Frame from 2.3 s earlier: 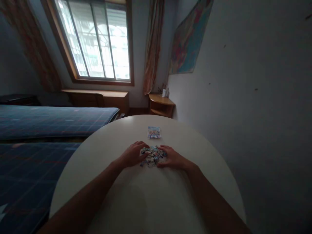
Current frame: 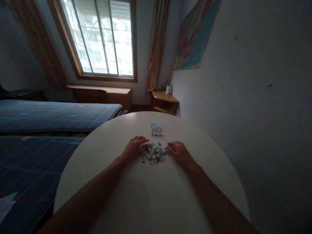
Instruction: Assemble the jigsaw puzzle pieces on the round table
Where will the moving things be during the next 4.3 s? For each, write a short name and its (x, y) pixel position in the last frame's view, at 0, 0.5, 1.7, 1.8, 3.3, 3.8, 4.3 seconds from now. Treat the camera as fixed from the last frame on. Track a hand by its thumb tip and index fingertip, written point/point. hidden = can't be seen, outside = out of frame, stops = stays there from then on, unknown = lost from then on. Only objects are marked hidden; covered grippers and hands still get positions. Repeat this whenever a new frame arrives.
left hand: (147, 144)/(149, 141) (149, 147)/(150, 147) (148, 144)/(150, 144) (146, 142)/(147, 142) (153, 154)/(153, 154) (148, 144)/(148, 144) (143, 144)/(144, 144)
right hand: (168, 146)/(167, 144) (152, 153)/(150, 146) (166, 143)/(166, 145) (173, 142)/(173, 144) (164, 152)/(164, 152) (163, 147)/(162, 146) (158, 153)/(157, 149)

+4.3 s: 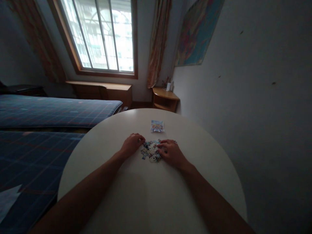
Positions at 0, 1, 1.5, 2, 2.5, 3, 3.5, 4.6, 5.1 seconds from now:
pile of colorful jigsaw puzzle pieces: (152, 151) (154, 151) (154, 152) (156, 153) (158, 153) stops
left hand: (144, 140)/(145, 141) (143, 146)/(144, 147) (145, 148)/(145, 147) (150, 153)/(150, 152) (148, 149)/(148, 149) (147, 149)/(147, 150) (152, 156)/(152, 154) (151, 153)/(151, 154) (150, 163)/(151, 161)
right hand: (159, 150)/(157, 146) (161, 154)/(161, 152) (160, 156)/(160, 153) (162, 150)/(162, 151) (172, 146)/(172, 147) (172, 152)/(172, 152) (172, 155)/(173, 155) stops

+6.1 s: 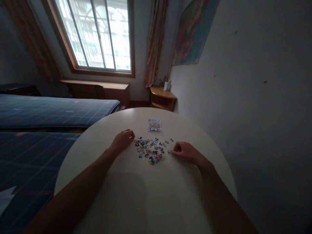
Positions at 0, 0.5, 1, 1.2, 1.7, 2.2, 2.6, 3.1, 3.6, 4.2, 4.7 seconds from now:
left hand: (132, 137)/(134, 139) (141, 139)/(140, 140) (151, 146)/(151, 145) (150, 146)/(150, 145) (149, 145)/(151, 144) (155, 156)/(155, 153) (152, 163)/(151, 160) (151, 160)/(150, 160) (148, 149)/(149, 149) (151, 160)/(151, 159) (147, 146)/(146, 147)
right hand: (173, 152)/(174, 153) (176, 146)/(174, 146) (160, 149)/(154, 143) (157, 152)/(151, 145) (163, 150)/(158, 148) (164, 159)/(163, 156) (165, 157)/(165, 155) (155, 162)/(154, 160) (159, 152)/(157, 147) (155, 159)/(153, 154) (157, 153)/(155, 151)

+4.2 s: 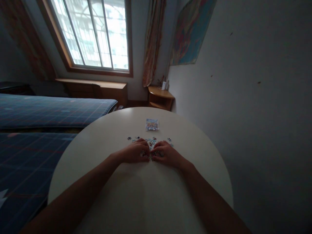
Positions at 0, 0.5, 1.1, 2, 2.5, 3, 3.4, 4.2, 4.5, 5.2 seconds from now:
left hand: (148, 160)/(148, 158) (144, 145)/(143, 147) (151, 151)/(154, 150) (150, 146)/(149, 147) (135, 136)/(135, 136) (135, 138)/(136, 140) (140, 141)/(142, 137) (149, 152)/(149, 139) (146, 148)/(148, 138) (148, 149)/(147, 138)
right hand: (153, 159)/(150, 154) (155, 153)/(153, 151) (156, 151)/(154, 149) (158, 144)/(157, 146) (160, 149)/(158, 145) (168, 143)/(168, 136) (153, 153)/(152, 142) (151, 154)/(154, 140) (145, 163)/(145, 145) (147, 162)/(145, 146)

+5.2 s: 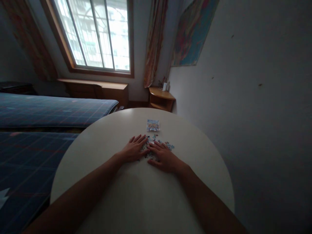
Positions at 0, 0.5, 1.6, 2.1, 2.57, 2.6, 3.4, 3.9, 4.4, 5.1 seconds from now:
pile of colorful jigsaw puzzle pieces: (152, 146) (150, 147) (149, 146) (148, 146) (150, 147) (150, 147) (149, 146) (152, 146) (152, 141) (150, 139)
left hand: (149, 150)/(148, 139) (142, 145)/(146, 138) (144, 144)/(142, 135) (141, 141)/(142, 135) (146, 146)/(146, 136) (146, 147)/(146, 136) (149, 156)/(150, 137) (149, 147)/(148, 135) stops
right hand: (148, 162)/(146, 147) (151, 160)/(147, 150) (149, 160)/(144, 150) (149, 161)/(147, 149) (145, 164)/(145, 146) (145, 164)/(145, 145) (147, 154)/(152, 137) (148, 159)/(149, 139) (153, 146)/(155, 137) (151, 147)/(151, 140)

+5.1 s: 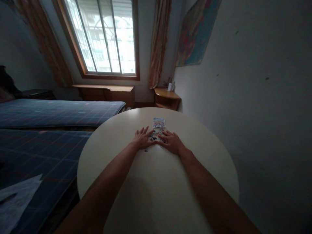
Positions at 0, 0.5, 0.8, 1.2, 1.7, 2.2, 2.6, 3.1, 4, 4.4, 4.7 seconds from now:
small blue jigsaw piece: (146, 150) (146, 150) (146, 150) (146, 150) (146, 150) (146, 150) hidden hidden (160, 144) stops
left hand: (158, 141)/(154, 130) (159, 139)/(153, 129) (159, 137)/(152, 129) (159, 139)/(153, 128) (158, 141)/(159, 132) (157, 142)/(155, 129) (151, 149)/(148, 130) (150, 138)/(148, 130) (157, 147)/(158, 148) (159, 149)/(162, 150) (159, 145)/(161, 147)
right hand: (158, 142)/(158, 136) (163, 138)/(163, 134) (163, 137)/(164, 133) (164, 141)/(175, 133) (164, 139)/(172, 132) (168, 138)/(173, 131) (169, 139)/(173, 133) (166, 144)/(169, 132) (163, 147)/(161, 147) (172, 142)/(170, 140) (175, 143)/(173, 141)

